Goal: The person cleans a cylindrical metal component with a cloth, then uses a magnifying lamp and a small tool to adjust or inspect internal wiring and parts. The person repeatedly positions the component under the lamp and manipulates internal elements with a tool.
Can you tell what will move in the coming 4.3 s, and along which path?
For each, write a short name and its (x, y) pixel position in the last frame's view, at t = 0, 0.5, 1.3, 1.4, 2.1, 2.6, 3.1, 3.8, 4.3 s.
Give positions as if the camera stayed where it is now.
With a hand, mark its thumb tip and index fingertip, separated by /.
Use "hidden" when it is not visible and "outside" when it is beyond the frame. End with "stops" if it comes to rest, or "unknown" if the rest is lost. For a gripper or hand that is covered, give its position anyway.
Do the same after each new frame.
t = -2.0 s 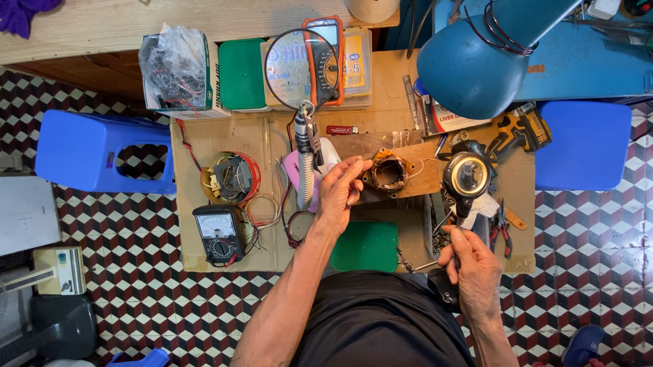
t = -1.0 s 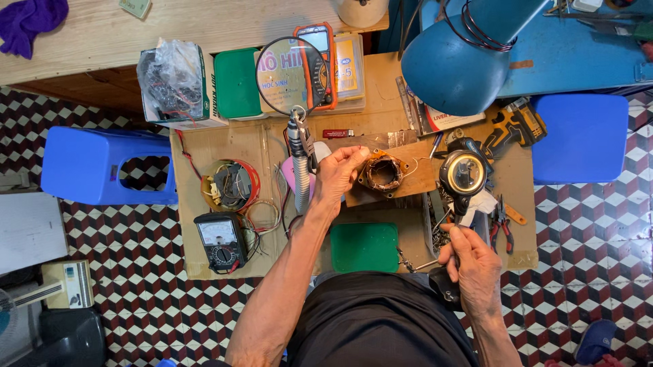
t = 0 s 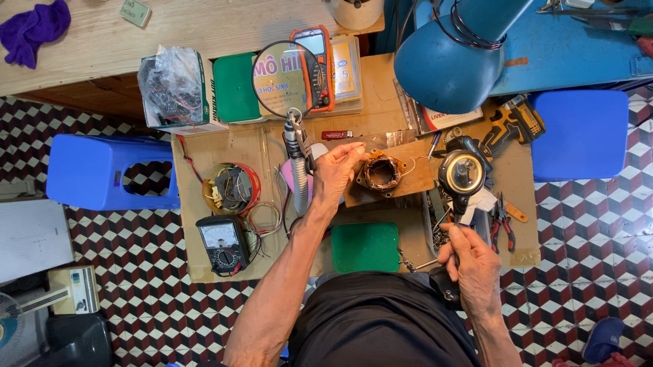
black ring magnifier with helping-hands stand: (463, 175) (465, 177) (470, 174) (473, 172) (477, 170) (467, 159) (472, 149) (444, 141) (446, 140)
left hand: (360, 149)/(363, 147) (360, 151)/(362, 148) (352, 177)/(342, 164) (363, 188)/(360, 180) (383, 178)/(382, 183) (360, 168)/(369, 170) (353, 164)/(354, 160) (369, 152)/(375, 153) (369, 155)/(375, 153)
right hand: (456, 233)/(440, 228) (458, 233)/(442, 228) (460, 230)/(444, 227) (463, 229)/(446, 225) (467, 225)/(450, 223) (459, 213)/(443, 212) (445, 194)/(434, 195) (420, 171)/(410, 172) (419, 171)/(414, 173)

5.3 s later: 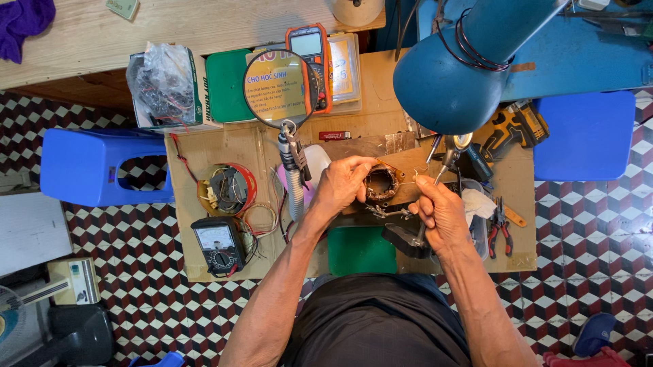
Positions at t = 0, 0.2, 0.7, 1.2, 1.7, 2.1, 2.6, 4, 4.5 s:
black ring magnifier with helping-hands stand: (457, 143) (454, 143) (454, 144) (456, 141) (455, 140) (461, 145) (477, 164) (465, 193) (449, 199)
left hand: (368, 164)/(373, 162) (370, 164)/(374, 163) (369, 159)/(369, 151) (408, 175)/(405, 165) (407, 172)/(403, 171) (399, 166)/(399, 168) (389, 157)/(390, 159) (356, 178)/(361, 171) (384, 213)/(389, 211)
right hand: (422, 180)/(418, 183) (420, 178)/(415, 181) (423, 179)/(416, 180) (421, 181)/(414, 182) (418, 179)/(411, 181) (424, 189)/(419, 190) (447, 210)/(435, 207) (457, 248)/(438, 244) (440, 254)/(424, 248)

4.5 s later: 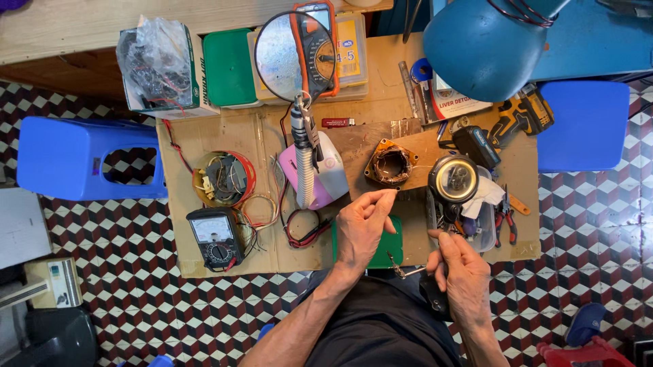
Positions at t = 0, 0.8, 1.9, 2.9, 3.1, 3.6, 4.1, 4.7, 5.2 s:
copper-wound motor stator: (391, 164) (391, 164) (388, 165) (423, 150) (417, 145) (407, 137) (404, 133) stops
black ring magnifier with helping-hands stand: (454, 181) (452, 169) (471, 169) (511, 133) (502, 133) (492, 139) (490, 139) (482, 139) (480, 134)
left hand: (390, 196)/(394, 194) (377, 183)/(373, 179) (404, 189)/(368, 155) (425, 159)/(407, 139) (413, 160)/(409, 129) (405, 154)/(394, 112) (364, 120)/(399, 116) (372, 125)/(385, 112) (375, 125)/(386, 111)
right hand: (445, 237)/(428, 233) (447, 223)/(430, 221) (460, 227)/(442, 222) (486, 208)/(464, 197) (479, 210)/(458, 198) (475, 213)/(454, 204) (474, 211)/(452, 204) (470, 207)/(448, 203) (469, 200)/(452, 189)

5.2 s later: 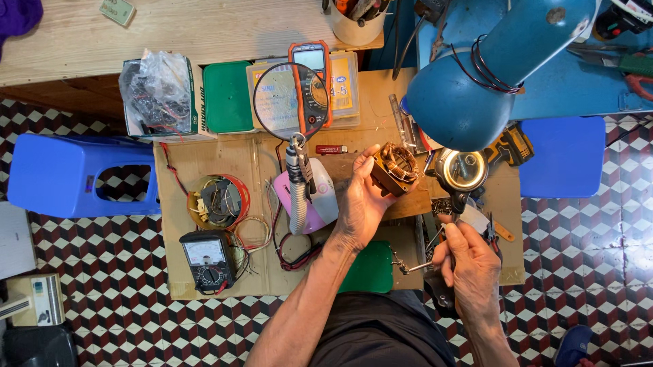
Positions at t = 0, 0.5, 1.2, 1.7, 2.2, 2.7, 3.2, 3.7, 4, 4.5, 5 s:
black ring magnifier with helping-hands stand: (462, 170) (429, 171) (414, 171) (415, 171) (417, 174) (416, 175) (415, 176) (414, 178) stops
left hand: (369, 161)/(378, 147) (368, 160)/(378, 150) (386, 171)/(382, 154) (386, 171)/(383, 155) (387, 173)/(384, 157) (383, 171)/(383, 159) (384, 174)/(380, 162) stops
right hand: (454, 231)/(439, 219) (432, 232)/(426, 217) (427, 233)/(425, 215) (428, 233)/(426, 215) (429, 237)/(428, 217) (428, 237)/(428, 217) (428, 239)/(429, 218) (427, 241)/(429, 218) (430, 243)/(430, 221) stops

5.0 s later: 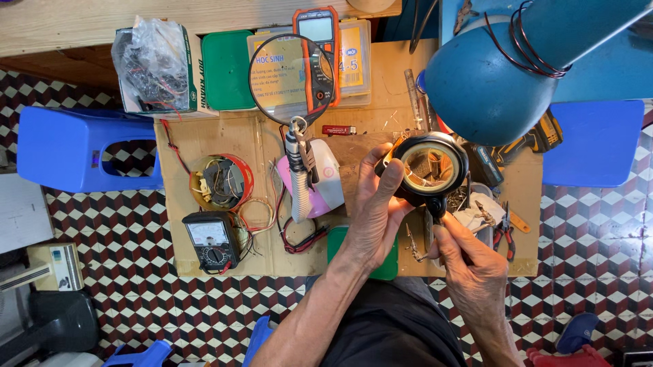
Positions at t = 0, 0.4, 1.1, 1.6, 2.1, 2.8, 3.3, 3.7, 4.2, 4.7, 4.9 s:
black ring magnifier with helping-hands stand: (430, 167) (432, 164) (428, 165) (422, 165) (415, 165) (406, 166) (411, 165) stops
left hand: (392, 169)/(390, 148) (394, 166)/(390, 148) (390, 168)/(389, 147) (387, 166)/(387, 149) (368, 161)/(401, 146) (375, 161)/(408, 151) (386, 159)/(412, 148) (394, 157)/(419, 152) (392, 155)/(417, 148) stops
right hand: (438, 238)/(441, 215) (441, 236)/(443, 212) (438, 238)/(440, 214) (434, 236)/(437, 213) (430, 233)/(431, 208) (425, 232)/(425, 207) (429, 232)/(429, 208) (433, 229)/(434, 205) stops

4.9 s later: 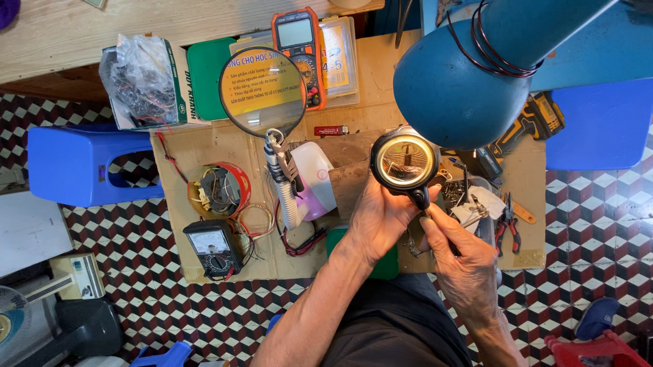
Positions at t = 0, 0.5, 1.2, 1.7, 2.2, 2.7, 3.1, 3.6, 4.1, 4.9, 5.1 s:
left hand: (379, 155)/(409, 145) (378, 157)/(408, 150) (365, 154)/(411, 150) (363, 152)/(412, 146) (366, 154)/(410, 148) (369, 154)/(407, 146) (367, 153)/(408, 147) stops

